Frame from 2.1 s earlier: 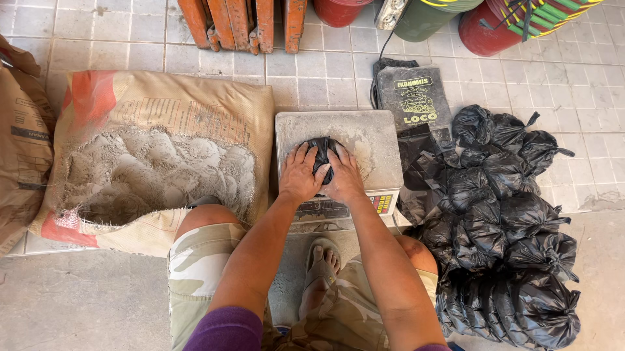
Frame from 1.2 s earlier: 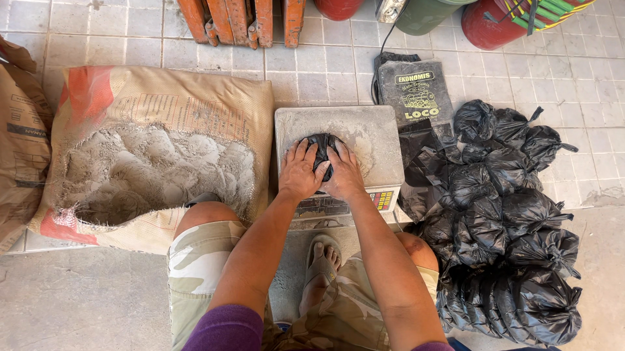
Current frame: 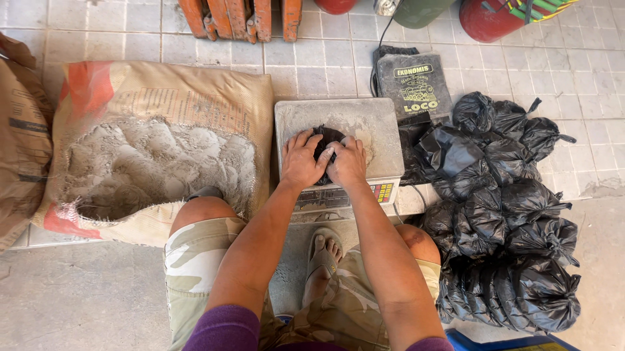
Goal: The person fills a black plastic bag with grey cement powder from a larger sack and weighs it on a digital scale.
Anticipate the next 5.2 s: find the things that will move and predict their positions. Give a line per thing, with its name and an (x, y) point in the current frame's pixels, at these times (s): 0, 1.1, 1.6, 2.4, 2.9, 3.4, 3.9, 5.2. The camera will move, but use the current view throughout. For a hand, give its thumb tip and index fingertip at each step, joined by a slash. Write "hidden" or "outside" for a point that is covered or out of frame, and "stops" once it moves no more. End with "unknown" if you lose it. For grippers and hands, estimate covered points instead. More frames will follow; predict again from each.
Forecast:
tied, filled black plastic bag: (326, 149) (323, 149) (324, 149) (366, 169) (448, 257) (442, 264) (404, 250) (404, 250)
left hand: (330, 151)/(321, 137) (321, 176)/(312, 135) (325, 175)/(314, 136) (382, 204)/(388, 158) (450, 270)/(467, 250) (442, 266)/(446, 257) (385, 206)/(387, 190) (421, 172)/(424, 154)
right hand: (328, 156)/(329, 152) (322, 154)/(337, 132) (323, 154)/(339, 134) (392, 167)/(391, 168) (469, 265)/(464, 268) (462, 267)/(473, 262) (403, 203)/(407, 194) (422, 160)/(437, 153)

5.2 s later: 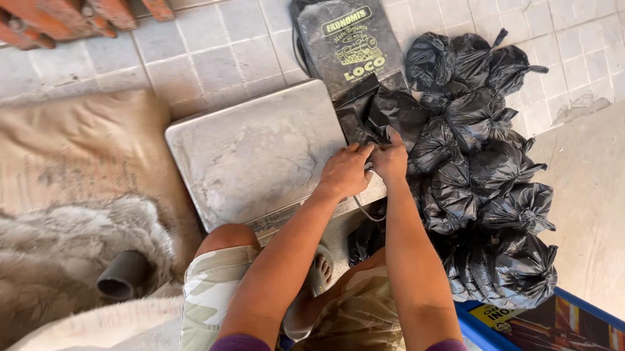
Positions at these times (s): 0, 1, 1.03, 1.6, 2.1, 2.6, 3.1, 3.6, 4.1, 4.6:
open black plastic bag: (389, 119) (388, 134) (387, 137) (365, 165) (268, 189) (271, 218) (333, 215) (297, 192) (317, 155) (209, 195)
spare empty black plastic bag: hidden hidden hidden (389, 114) (279, 142) (270, 150) (347, 123) (377, 135) (380, 142) (380, 142)
left hand: (370, 174)/(370, 147) (385, 175)/(361, 132) (385, 178)/(361, 131) (339, 207)/(331, 179) (241, 190)/(245, 176) (235, 183)/(229, 170) (328, 225)/(313, 188) (297, 186)/(284, 164) (304, 205)/(314, 185) (173, 235)/(181, 221)
right hand: (372, 145)/(389, 129) (398, 160)/(398, 154) (400, 163)/(400, 157) (396, 169)/(404, 164) (268, 263)/(271, 228) (291, 209)/(287, 211) (368, 164)/(368, 153) (384, 153)/(393, 160) (313, 164)/(315, 170) (202, 203)/(219, 188)

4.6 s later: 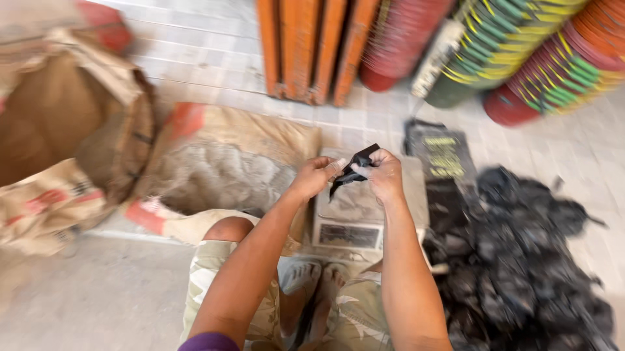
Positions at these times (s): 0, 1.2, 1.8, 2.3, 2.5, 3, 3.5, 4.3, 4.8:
open black plastic bag: (353, 167) (207, 156) (240, 190) (254, 166) (249, 161) (237, 169) (232, 177) (197, 157) (217, 173)
grey plastic scoop cup: (247, 214) (247, 214) (247, 214) (247, 214) (247, 214) (247, 214) (247, 214) (247, 214) (238, 224)
left hand: (341, 165)/(342, 166) (199, 149)/(191, 149) (232, 155)/(234, 159) (216, 174)/(218, 172) (215, 151)/(218, 146) (225, 156)/(225, 149) (201, 187)/(214, 171) (171, 166)/(169, 151) (193, 176)/(196, 153)
right hand: (352, 165)/(365, 161) (219, 158)/(230, 152) (228, 178)/(244, 145) (282, 151)/(279, 139) (288, 158)/(286, 151) (255, 171)/(260, 168) (241, 167)/(253, 162) (244, 180)/(250, 173) (220, 229)/(224, 226)

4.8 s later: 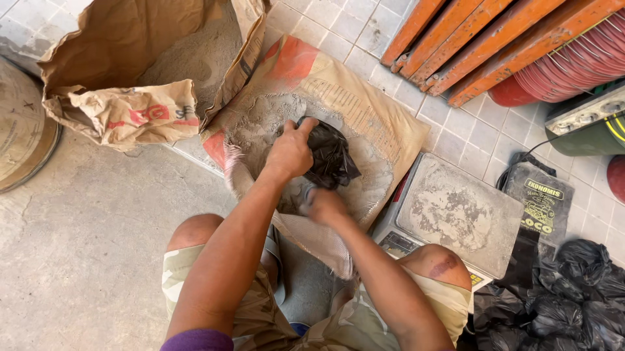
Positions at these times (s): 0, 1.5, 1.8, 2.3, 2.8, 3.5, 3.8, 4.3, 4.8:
open black plastic bag: (329, 154) (304, 131) (301, 133) (304, 120) (299, 136) (318, 147) (322, 156) (314, 155) (304, 152)
grey plastic scoop cup: (308, 198) (293, 179) (293, 178) (282, 180) (271, 182) (289, 200) (297, 201) (302, 198) (323, 180)
left hand: (304, 149)/(315, 123) (295, 148)/(273, 112) (294, 154)/(270, 116) (288, 135)/(272, 98) (277, 142)/(283, 115) (297, 154)/(297, 130) (303, 157)/(304, 139) (296, 160)/(306, 143) (279, 162)/(284, 134)
right hand: (304, 210)/(305, 206) (284, 179)/(294, 167) (288, 182)/(297, 164) (261, 151)/(266, 143) (271, 180)/(274, 171) (292, 213)/(288, 188) (293, 220)/(298, 192) (304, 213)/(305, 196) (334, 181)/(336, 171)

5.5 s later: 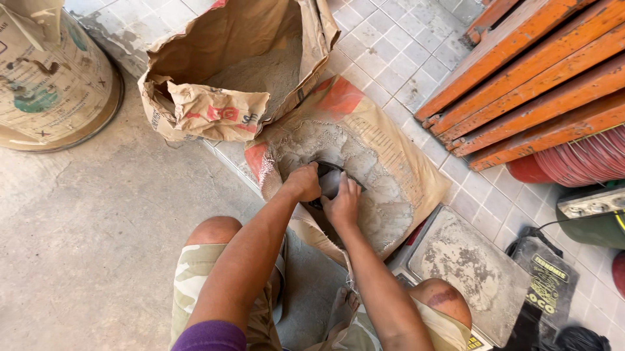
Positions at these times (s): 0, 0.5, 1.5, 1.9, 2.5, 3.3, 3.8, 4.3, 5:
open black plastic bag: (321, 185) (307, 193) (312, 185) (319, 186) (315, 182) (319, 188) (327, 186) (324, 187) (313, 191)
grey plastic scoop cup: (332, 183) (323, 172) (383, 180) (362, 166) (346, 159) (336, 216) (334, 228) (351, 211) (330, 179)
left hand: (315, 185)/(314, 164) (304, 180)/(305, 162) (293, 169)/(297, 163) (299, 180)/(302, 179) (297, 179)/(295, 183) (303, 184)/(309, 171) (310, 181)/(317, 175) (308, 186)/(313, 176) (306, 180)/(313, 165)
right hand: (324, 198)/(344, 173) (322, 189)/(324, 173) (373, 197)/(397, 178) (356, 181)/(367, 166) (343, 173)/(341, 160) (334, 225)/(338, 209) (335, 230)/(341, 216) (362, 209)/(362, 207) (319, 192)/(340, 174)

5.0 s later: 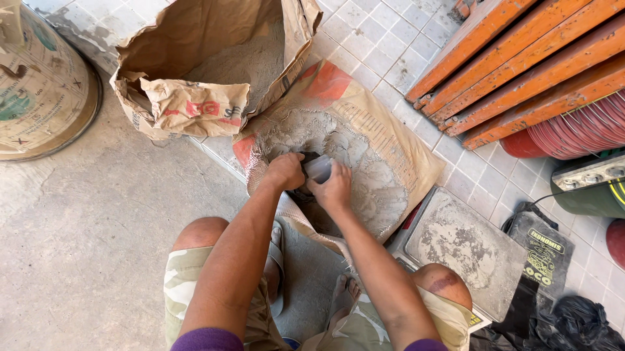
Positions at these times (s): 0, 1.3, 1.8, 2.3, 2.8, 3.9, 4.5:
open black plastic bag: (304, 181) (307, 178) (311, 171) (311, 175) (308, 183) (313, 182) (314, 177)
grey plastic scoop cup: (319, 169) (338, 188) (331, 205) (331, 205) (331, 205) (364, 169) (341, 195)
left hand: (295, 171)/(302, 155) (290, 170)/(296, 161) (293, 164)/(297, 164) (286, 159)/(288, 159) (286, 155)/(291, 156) (312, 153)/(316, 148) (303, 157)/(306, 150)
right hand: (310, 182)/(330, 162) (341, 197)/(344, 179) (333, 171)/(335, 165) (333, 165)/(337, 164) (343, 212)/(352, 190) (358, 182)/(361, 167) (339, 206)/(337, 191)

